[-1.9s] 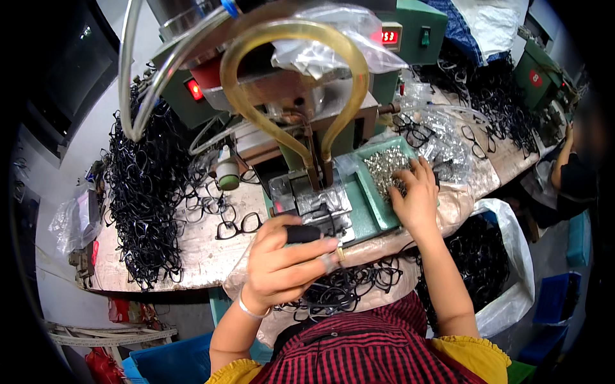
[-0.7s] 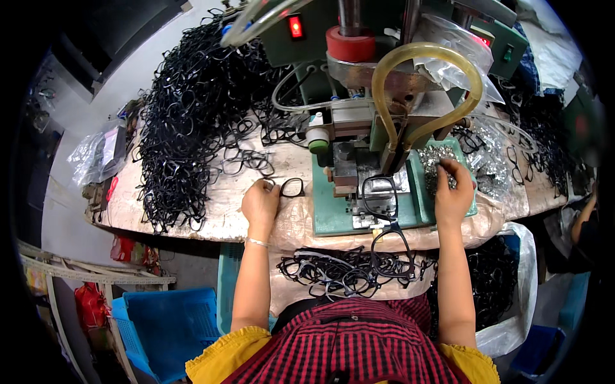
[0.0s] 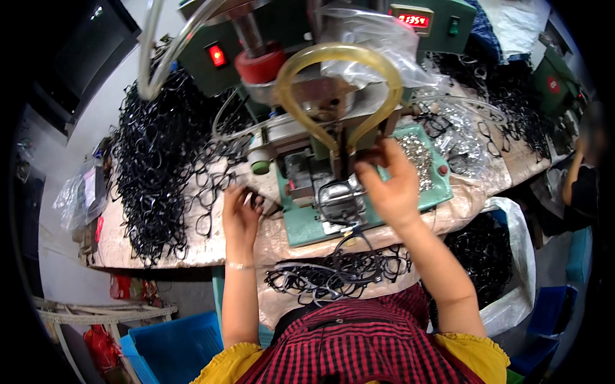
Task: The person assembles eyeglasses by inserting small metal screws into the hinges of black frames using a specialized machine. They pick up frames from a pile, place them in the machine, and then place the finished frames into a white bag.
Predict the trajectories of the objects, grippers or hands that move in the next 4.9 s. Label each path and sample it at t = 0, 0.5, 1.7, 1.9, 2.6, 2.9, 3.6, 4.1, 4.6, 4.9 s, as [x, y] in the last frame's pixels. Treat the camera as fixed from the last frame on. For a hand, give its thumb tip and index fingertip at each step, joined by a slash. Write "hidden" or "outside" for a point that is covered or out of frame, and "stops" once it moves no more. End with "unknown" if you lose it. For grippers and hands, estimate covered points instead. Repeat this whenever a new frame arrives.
black eyeglass frame: [258, 201] [215, 171] [347, 235] [347, 235] [347, 235] [347, 235] hidden hidden hidden hidden
black eyeglass frame: [206, 211] hidden [193, 228] [202, 215] [253, 209] [286, 233] [346, 225] [348, 228] [349, 231] [350, 233]
left hand: [239, 189]/[239, 185] [219, 182]/[219, 162] [193, 231]/[188, 226] [211, 226]/[209, 224] [239, 199]/[252, 200] [321, 298]/[279, 268] [388, 271]/[357, 263] [403, 340]/[457, 328] [480, 362]/[502, 356] [245, 181]/[244, 173]
right hand: [360, 165]/[368, 138] [348, 185]/[365, 140] [416, 153]/[416, 147] [402, 153]/[402, 147] [359, 171]/[365, 153] [349, 175]/[361, 143] [413, 170]/[416, 165] [424, 154]/[422, 147] [422, 159]/[420, 150] [433, 191]/[433, 182]

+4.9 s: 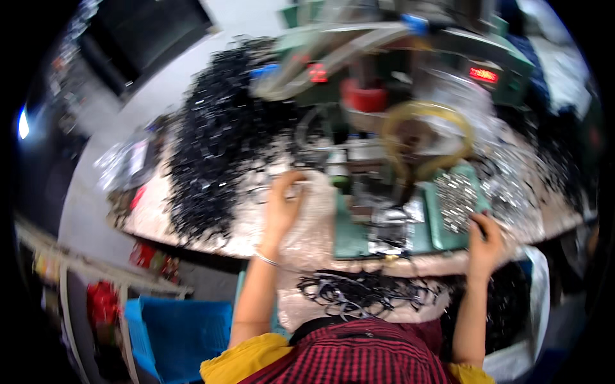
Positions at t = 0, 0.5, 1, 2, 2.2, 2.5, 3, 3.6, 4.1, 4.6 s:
black eyeglass frame: [279, 192] [286, 184] [397, 252] [397, 248] [397, 248] [397, 248] [397, 248] hidden hidden hidden
black eyeglass frame: hidden hidden [296, 177] [279, 175] [280, 190] [273, 204] [286, 208] [390, 249] [398, 251] [398, 251]
left hand: [303, 186]/[304, 179] [277, 180]/[280, 175] [392, 263]/[401, 256] [272, 175]/[277, 165] [276, 189]/[281, 184] [280, 203]/[281, 196] [275, 190]/[301, 185] [406, 234]/[413, 248] [312, 254]/[314, 252] [294, 183]/[281, 175]
right hand: [473, 227]/[474, 219] [406, 197]/[422, 170] [459, 211]/[463, 202] [467, 195]/[470, 192] [477, 210]/[480, 202] [443, 204]/[444, 194] [407, 198]/[426, 165] [456, 206]/[461, 199] [478, 199]/[477, 191] [467, 211]/[470, 206]

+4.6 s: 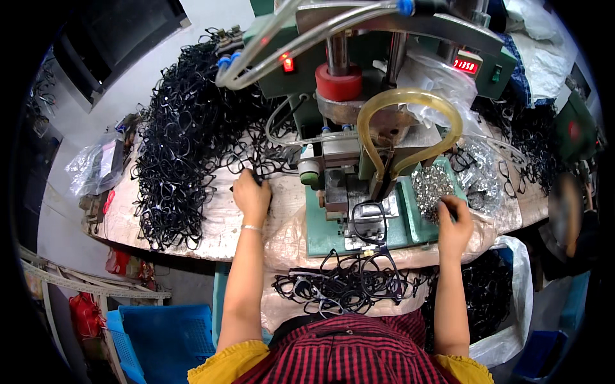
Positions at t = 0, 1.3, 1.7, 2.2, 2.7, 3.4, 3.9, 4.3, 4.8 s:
black eyeglass frame: [250, 180] [302, 241] [296, 161] [288, 169] [293, 166] [296, 164] [380, 249] stops
black eyeglass frame: hidden hidden hidden hidden hidden hidden [256, 199] [256, 199] [230, 168]
left hand: [264, 181]/[250, 173] [295, 231]/[298, 214] [295, 177]/[288, 166] [296, 187]/[287, 177] [300, 181]/[294, 168] [304, 185]/[294, 175] [373, 258]/[380, 254] [291, 231]/[294, 224] [238, 159]/[237, 161]
right hand: [444, 206]/[446, 201] [373, 194]/[392, 161] [372, 196]/[396, 159] [376, 196]/[396, 162] [378, 197]/[397, 162] [380, 198]/[403, 159] [469, 193]/[476, 179] [441, 192]/[446, 188] [452, 195]/[451, 188]

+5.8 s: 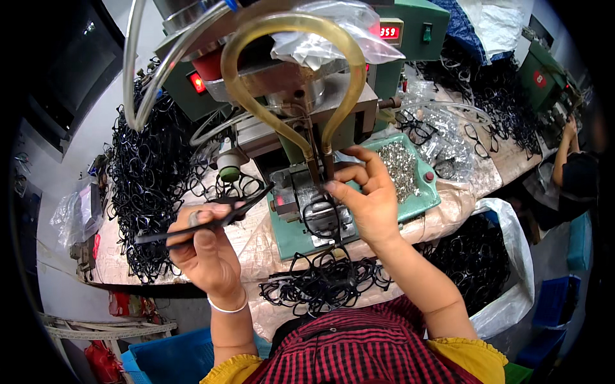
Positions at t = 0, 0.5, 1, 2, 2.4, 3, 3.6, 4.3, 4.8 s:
black eyeglass frame: [207, 221] [233, 233] [221, 174] [220, 186] [318, 251] [331, 244] [331, 244] [331, 244] hidden
black eyeglass frame: hidden hidden hidden hidden hidden hidden [187, 177] [231, 208] [247, 227]
left hand: [206, 228]/[203, 214] [243, 240]/[238, 220] [246, 184]/[234, 176] [232, 193]/[222, 183] [312, 250]/[315, 244] [248, 250]/[241, 240] [190, 181]/[189, 174] [230, 204]/[231, 201] [262, 233]/[260, 228]
right hand: [331, 186]/[344, 153] [320, 194]/[335, 154] [392, 176]/[394, 169] [328, 191]/[343, 152] [359, 193]/[357, 161] [400, 170]/[402, 162] [397, 166]/[396, 159] [337, 185]/[345, 161] [338, 207]/[348, 157]

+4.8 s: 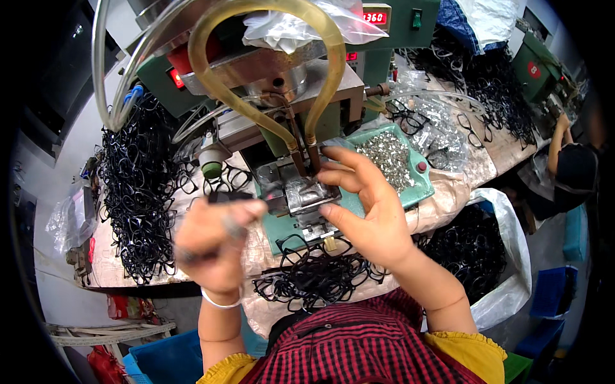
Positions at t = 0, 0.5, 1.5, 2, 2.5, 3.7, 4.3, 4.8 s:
black eyeglass frame: [231, 226] [320, 235] [320, 236] [320, 236] hidden hidden hidden hidden
black eyeglass frame: hidden hidden [214, 203] [218, 211] [213, 220] [184, 177] [321, 237] [319, 239]
left hand: [247, 231]/[244, 226] [326, 249]/[329, 244] [222, 197]/[212, 191] [223, 206]/[205, 188] [246, 219]/[191, 183] [202, 178]/[195, 165] [325, 244]/[334, 236] [312, 268]/[311, 257]
right hand: [327, 201]/[336, 149] [395, 185]/[403, 172] [393, 166]/[392, 163] [343, 175]/[347, 159] [312, 193]/[328, 146] [317, 178]/[336, 135] [391, 165]/[394, 160] [385, 166]/[389, 163]

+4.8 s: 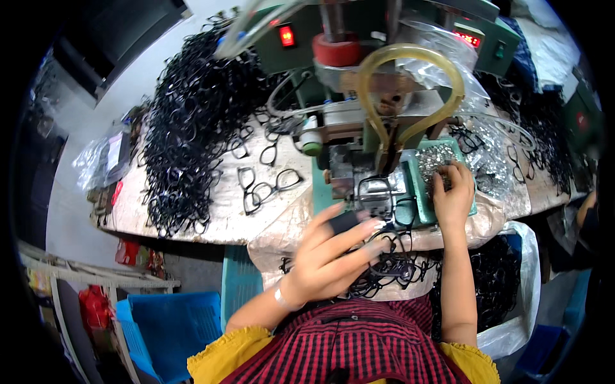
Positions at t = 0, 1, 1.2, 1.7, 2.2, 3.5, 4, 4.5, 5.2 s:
black eyeglass frame: [276, 185] [266, 158] [273, 184] [267, 132] [260, 182] [287, 131] [379, 225] [396, 219] [396, 219]
bunch of black eyeglass frames: [370, 272] [370, 272] [370, 272] [370, 272] [370, 272] [370, 272] [370, 272] [350, 269] hidden
left hand: [364, 252]/[370, 240] [272, 155]/[275, 159] [284, 164]/[288, 167] [270, 157]/[276, 138] [284, 193]/[290, 157] [285, 147]/[283, 136] [374, 239]/[386, 231] [293, 276]/[282, 259] [336, 291]/[331, 291]
right hand: [441, 176]/[445, 174] [444, 201]/[443, 192] [411, 165]/[408, 155] [388, 173]/[410, 138] [439, 174]/[442, 167] [387, 173]/[408, 145] [466, 190]/[474, 175] [455, 180]/[455, 172] [476, 200]/[476, 191]

